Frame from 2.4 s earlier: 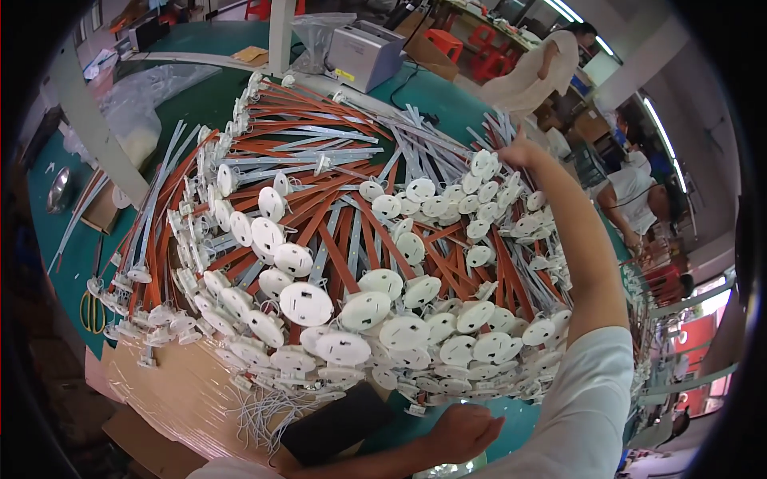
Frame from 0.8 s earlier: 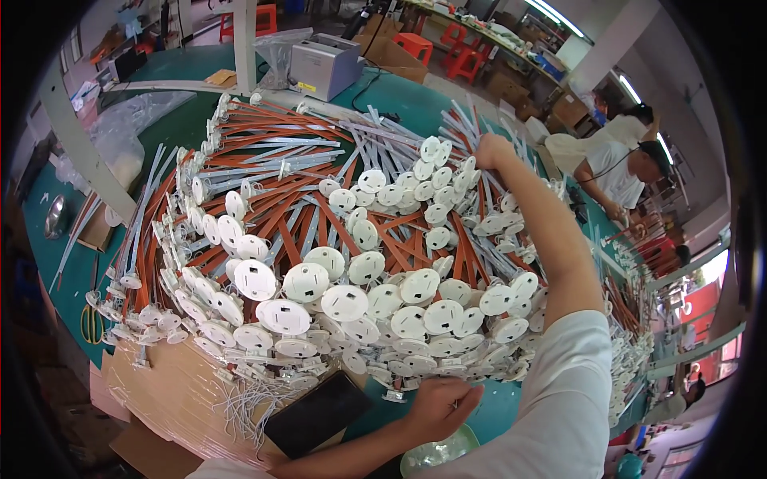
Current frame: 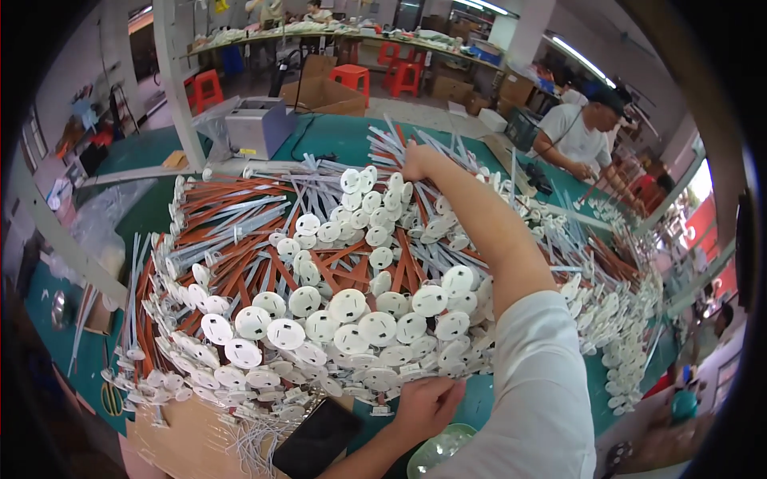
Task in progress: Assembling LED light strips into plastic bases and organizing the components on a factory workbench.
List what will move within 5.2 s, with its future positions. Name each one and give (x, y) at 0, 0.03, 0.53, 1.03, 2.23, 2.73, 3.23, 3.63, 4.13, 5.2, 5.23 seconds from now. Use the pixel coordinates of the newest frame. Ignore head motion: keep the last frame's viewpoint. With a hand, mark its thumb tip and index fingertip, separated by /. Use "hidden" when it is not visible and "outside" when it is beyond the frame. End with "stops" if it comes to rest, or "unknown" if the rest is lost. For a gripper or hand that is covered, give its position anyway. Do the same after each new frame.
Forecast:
bundle of orange and white LED strips with round bases: (422, 180) (422, 180) (422, 180) (422, 180) (422, 180) (422, 180) (422, 180) (422, 180) (438, 173) (457, 170) (456, 167)
left hand: (461, 386)/(449, 399) (460, 385)/(448, 399) (454, 378)/(443, 386) outside outside outside (287, 181)/(274, 189) (413, 138)/(397, 158) (410, 152)/(397, 170) (465, 176)/(452, 185) (470, 179)/(453, 182)
right hand: (397, 178)/(415, 152) (397, 177)/(415, 147) (557, 362)/(569, 367) (527, 445)/(535, 450) (523, 465)/(531, 462) (534, 462)/(538, 461) (464, 157)/(463, 158) (486, 160)/(503, 171) (436, 145)/(443, 155) (452, 180)/(462, 149) (453, 179)/(462, 147)

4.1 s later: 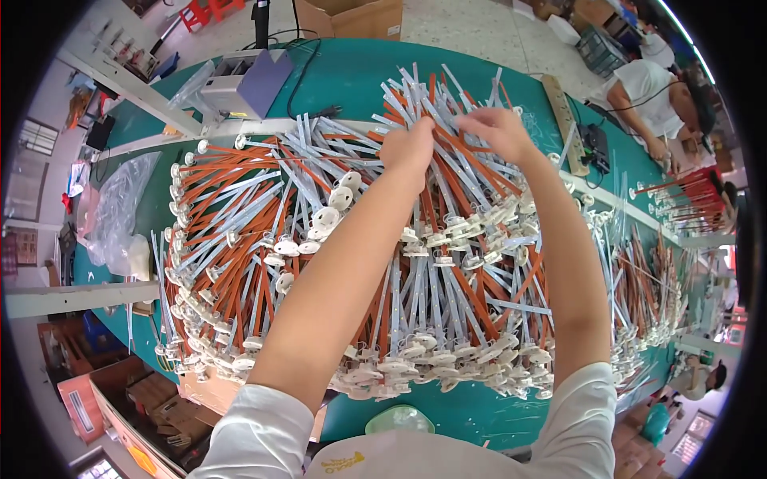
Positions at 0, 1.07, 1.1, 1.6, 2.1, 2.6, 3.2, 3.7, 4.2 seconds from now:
bundle of orange and white LED strips with round bases: (458, 156) (469, 188) (468, 188) (484, 193) (529, 216) (582, 214) (661, 358) (619, 460) outside
left hand: (424, 124)/(411, 136) (474, 204)/(461, 197) (479, 212)/(463, 195) (498, 214)/(489, 174) (543, 258)/(537, 202) (594, 217)/(589, 163) (723, 349)/(708, 334) outside/(653, 468) outside
right hand: (460, 119)/(474, 120) (458, 198)/(489, 141) (458, 203)/(487, 144) (471, 235)/(491, 174) (494, 268)/(507, 210) (607, 337)/(626, 316) (610, 416)/(620, 405) (587, 405)/(581, 380) (542, 407)/(518, 391)

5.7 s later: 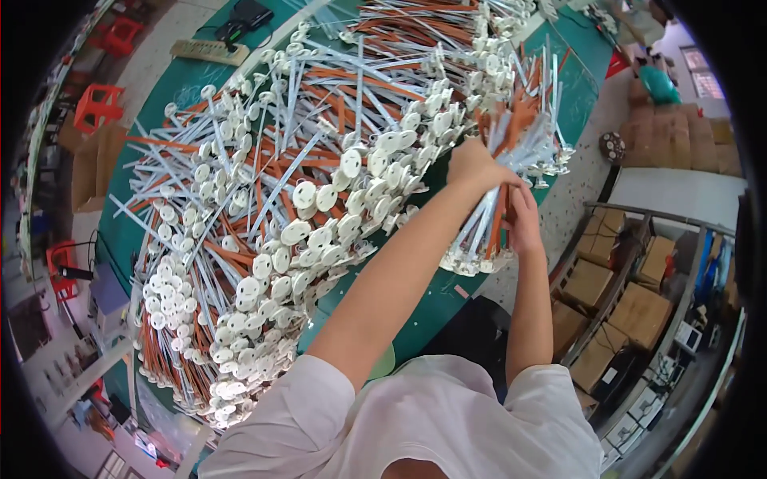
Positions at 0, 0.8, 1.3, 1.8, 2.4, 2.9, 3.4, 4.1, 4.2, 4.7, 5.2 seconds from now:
bundle of orange and white LED strips with round bases: (503, 180) (479, 166) (419, 177) stops
bundle of mostly white LED strips with round bases: (158, 285) (158, 285) (158, 285) (158, 285) (165, 282) (167, 286) (158, 293) (151, 297) (150, 300) (112, 313) (107, 298)
left hand: (512, 179)/(481, 157) (479, 245)/(473, 194) (363, 330)/(348, 308) (223, 394)/(214, 394) (146, 306)/(160, 304) (140, 291)/(150, 282) (137, 294)/(140, 285) (147, 311)/(148, 298) (146, 313)/(147, 299) (107, 324)/(101, 314) (104, 303)/(112, 304)
right hand: (514, 186)/(503, 177) (495, 185)/(498, 168) (491, 215)/(497, 197) (527, 162)/(543, 151) (138, 269)/(139, 239) (155, 278)/(160, 256) (151, 291)/(149, 275) (156, 302)/(146, 282) (155, 304)/(143, 284) (124, 317)/(109, 296) (115, 301)/(106, 281)

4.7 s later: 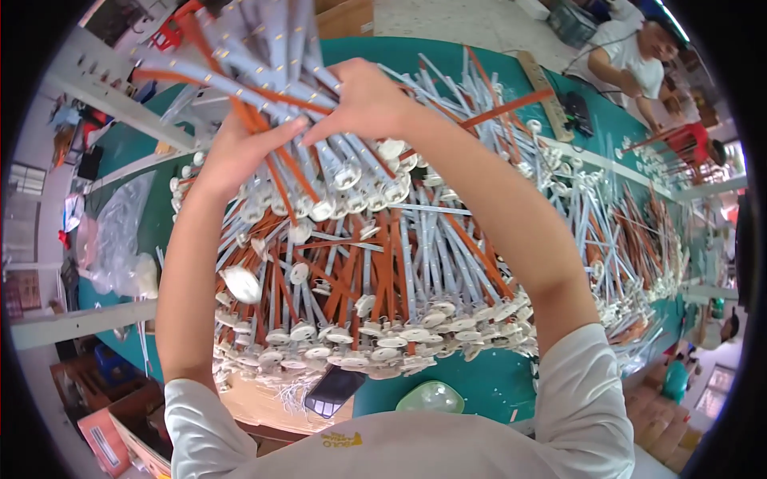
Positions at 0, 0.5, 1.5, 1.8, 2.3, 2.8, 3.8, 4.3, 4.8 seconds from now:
bundle of mostly white LED strips with round bases: (300, 120) (300, 99) (279, 115) (295, 103) (312, 108) (302, 126) (313, 128) (265, 145) (222, 177)
left hand: (296, 119)/(282, 98) (306, 100)/(292, 111) (299, 99)/(296, 84) (317, 91)/(308, 82) (323, 106)/(319, 94) (314, 121)/(307, 108) (332, 159)/(315, 130) (256, 144)/(265, 124) (249, 185)/(241, 156)
right hand: (312, 147)/(316, 105) (308, 117)/(318, 89) (422, 119)/(438, 108) (401, 109)/(421, 89) (331, 119)/(342, 98) (320, 156)/(318, 102) (295, 155)/(294, 126) (237, 182)/(231, 123) (361, 173)/(367, 119)

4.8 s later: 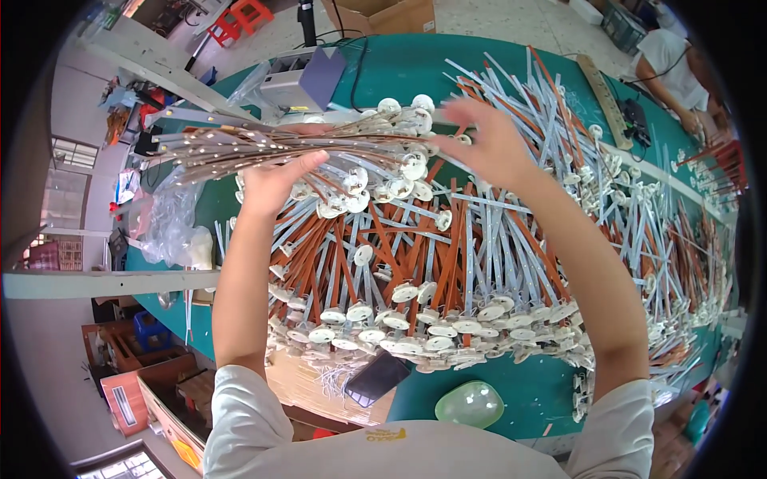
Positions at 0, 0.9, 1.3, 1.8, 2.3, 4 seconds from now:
bundle of mostly white LED strips with round bases: (300, 150) (252, 165) (315, 135) (416, 185) (657, 373) (612, 378)
left hand: (327, 160)/(320, 132) (260, 168)/(241, 141) (323, 96)/(306, 67) (497, 64)/(478, 33) (707, 367)/(700, 318) (539, 433)/(557, 423)
right hand: (438, 161)/(445, 109) (514, 97)/(510, 83) (427, 26)/outside (388, 170)/outside unknown

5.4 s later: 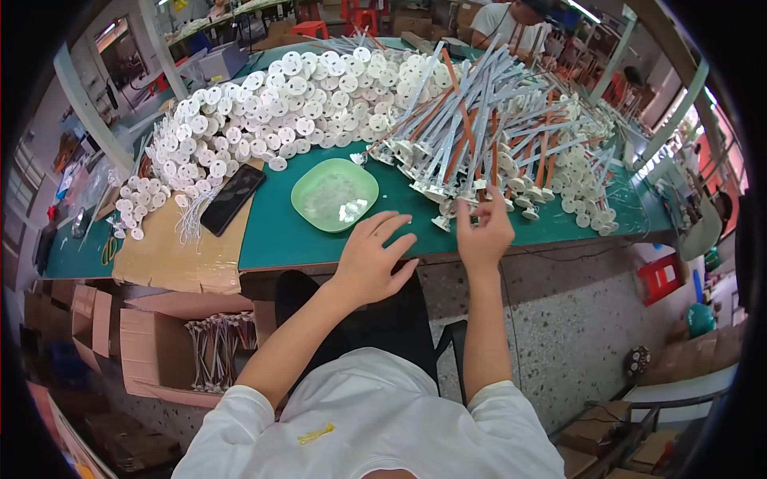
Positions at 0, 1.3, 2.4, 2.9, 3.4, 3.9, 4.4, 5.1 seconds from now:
single LED strip with round white base: hidden (330, 235) (322, 92) (314, 91) (214, 124) (245, 106) (246, 114) (243, 292)
left hand: (411, 261)/(413, 240) (363, 284)/(369, 283) (334, 141)/(352, 153) (318, 155)/(341, 156) (295, 128)/(296, 115) (313, 145)/(319, 128) (312, 176)/(319, 149) (317, 321)/(310, 266)
right hand: (463, 205)/(484, 194) (468, 232)/(493, 206) (343, 151)/(336, 137) (340, 163)/(323, 150) (344, 212)/(328, 198) (335, 198)/(332, 192) (358, 189)/(349, 185) (348, 308)/(355, 296)

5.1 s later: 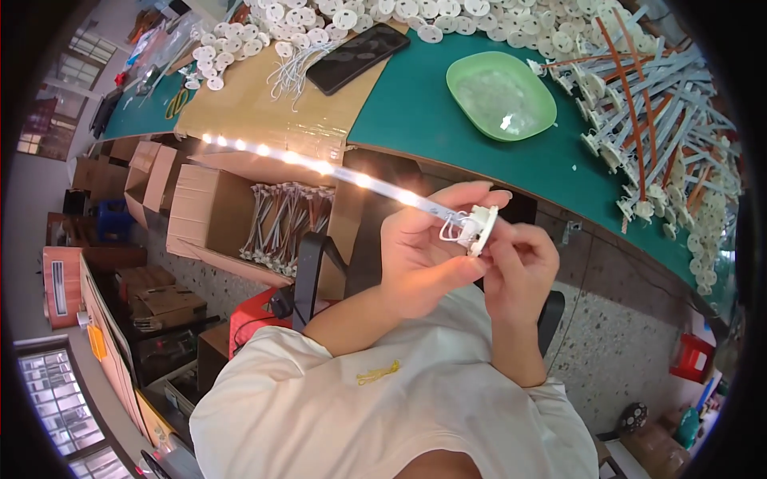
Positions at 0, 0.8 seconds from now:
left hand: (465, 261)/(472, 175) (450, 241)/(444, 193)
right hand: (487, 244)/(503, 234) (453, 251)/(462, 225)

